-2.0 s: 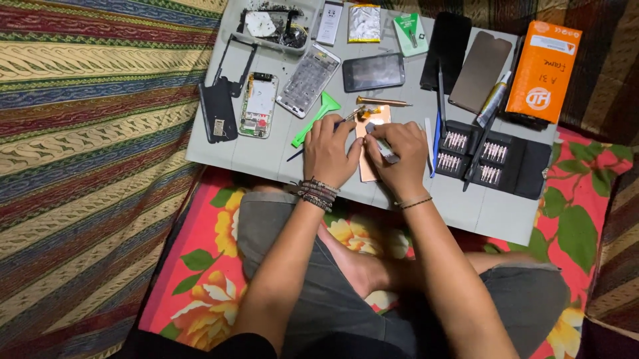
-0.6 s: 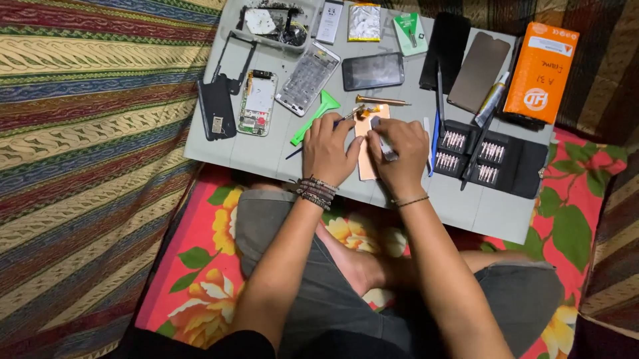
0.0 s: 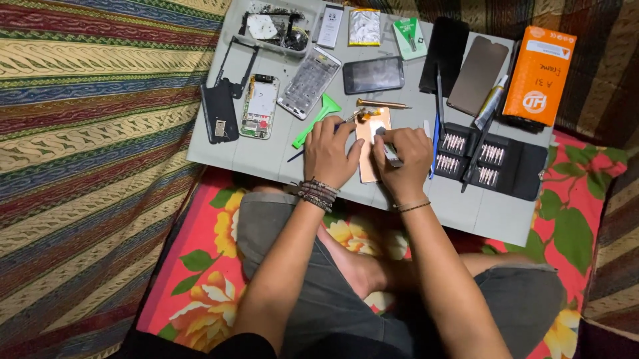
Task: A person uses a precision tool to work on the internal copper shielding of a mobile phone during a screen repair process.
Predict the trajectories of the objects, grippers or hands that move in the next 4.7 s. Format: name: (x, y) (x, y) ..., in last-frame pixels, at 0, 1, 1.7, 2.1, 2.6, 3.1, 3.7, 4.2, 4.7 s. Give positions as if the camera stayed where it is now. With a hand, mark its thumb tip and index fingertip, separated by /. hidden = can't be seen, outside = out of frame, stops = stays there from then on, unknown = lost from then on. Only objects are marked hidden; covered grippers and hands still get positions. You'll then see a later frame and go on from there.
left hand: (363, 140)/(353, 128) (362, 138)/(353, 126) (363, 139)/(353, 127) (362, 139)/(353, 127) (362, 140)/(354, 128) (363, 139)/(354, 127) (362, 138)/(354, 127) (359, 136)/(353, 128) (336, 133)/(347, 128)

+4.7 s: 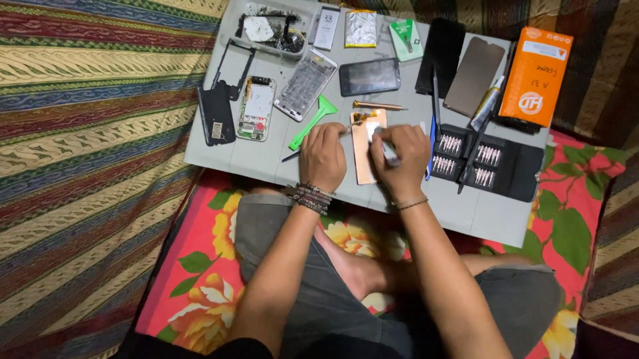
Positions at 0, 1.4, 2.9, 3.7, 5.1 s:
left hand: (334, 138)/(345, 133) (341, 128)/(346, 120) (366, 152)/(362, 143) stops

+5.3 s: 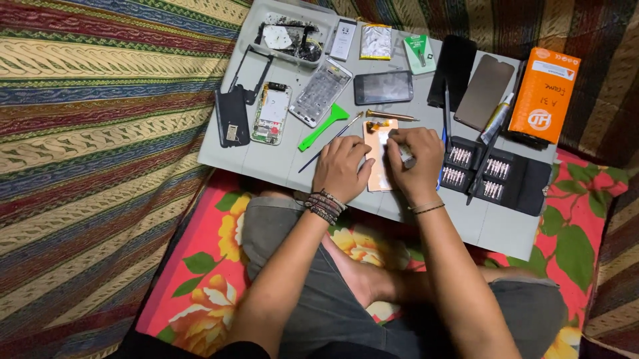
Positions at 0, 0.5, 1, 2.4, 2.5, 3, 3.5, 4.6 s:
small gray precision scraper tool: (404, 153) (403, 152) (393, 155) (395, 152) (395, 152) (396, 153) (395, 155) (390, 152)
right hand: (387, 142)/(390, 142) (385, 142)/(388, 141) (380, 142)/(384, 142) (382, 140)/(386, 140) (383, 140)/(387, 140) (383, 141)/(387, 141) (381, 144)/(385, 145) (374, 143)/(380, 142)

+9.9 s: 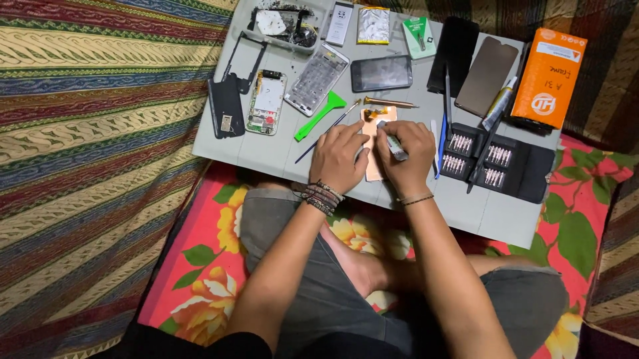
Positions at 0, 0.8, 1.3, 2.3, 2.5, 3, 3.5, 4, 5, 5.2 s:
small gray precision scraper tool: (393, 144) (390, 144) (390, 146) (393, 143) (395, 145) (394, 144) (394, 147) (396, 148) (396, 165) (400, 164)
right hand: (379, 129)/(380, 132) (375, 131)/(378, 132) (374, 131)/(375, 133) (380, 128)/(382, 133) (384, 128)/(387, 136) (382, 127)/(385, 132) (381, 129)/(384, 133) (384, 130)/(387, 134) (381, 154)/(386, 150) (384, 153)/(386, 148)

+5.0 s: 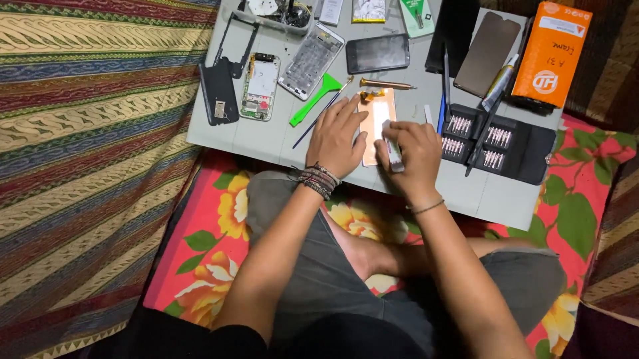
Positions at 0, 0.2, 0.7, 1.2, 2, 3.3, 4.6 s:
small gray precision scraper tool: (393, 151) (396, 149) (396, 140) (397, 136) (400, 133) (403, 130) (404, 129)
right hand: (378, 140)/(382, 135) (381, 138)/(383, 133) (381, 128)/(383, 124) (380, 125)/(383, 120) (385, 126)/(385, 121) stops

